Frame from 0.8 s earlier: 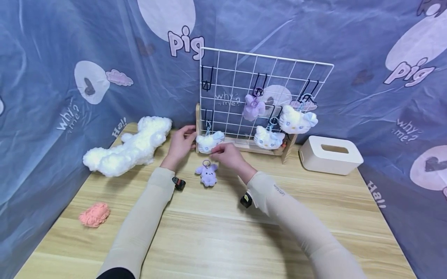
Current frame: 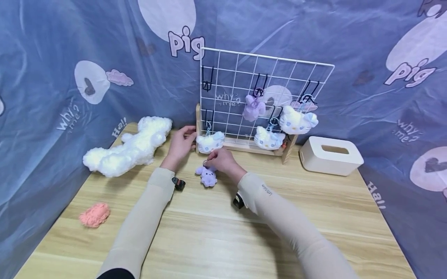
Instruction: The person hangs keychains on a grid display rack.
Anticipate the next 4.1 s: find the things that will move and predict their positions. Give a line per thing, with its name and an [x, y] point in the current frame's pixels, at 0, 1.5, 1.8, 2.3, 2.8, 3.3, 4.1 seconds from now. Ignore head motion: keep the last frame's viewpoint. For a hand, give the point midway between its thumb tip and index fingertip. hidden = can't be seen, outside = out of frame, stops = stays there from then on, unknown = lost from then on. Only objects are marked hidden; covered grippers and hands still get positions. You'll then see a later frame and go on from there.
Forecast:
purple plush bunny keychain: [207, 176] [208, 176] [208, 176] [208, 176] [207, 171] [207, 162] [205, 139]
right hand: [210, 164] [214, 164] [216, 161] [215, 159] [213, 157] [214, 147] [211, 120]

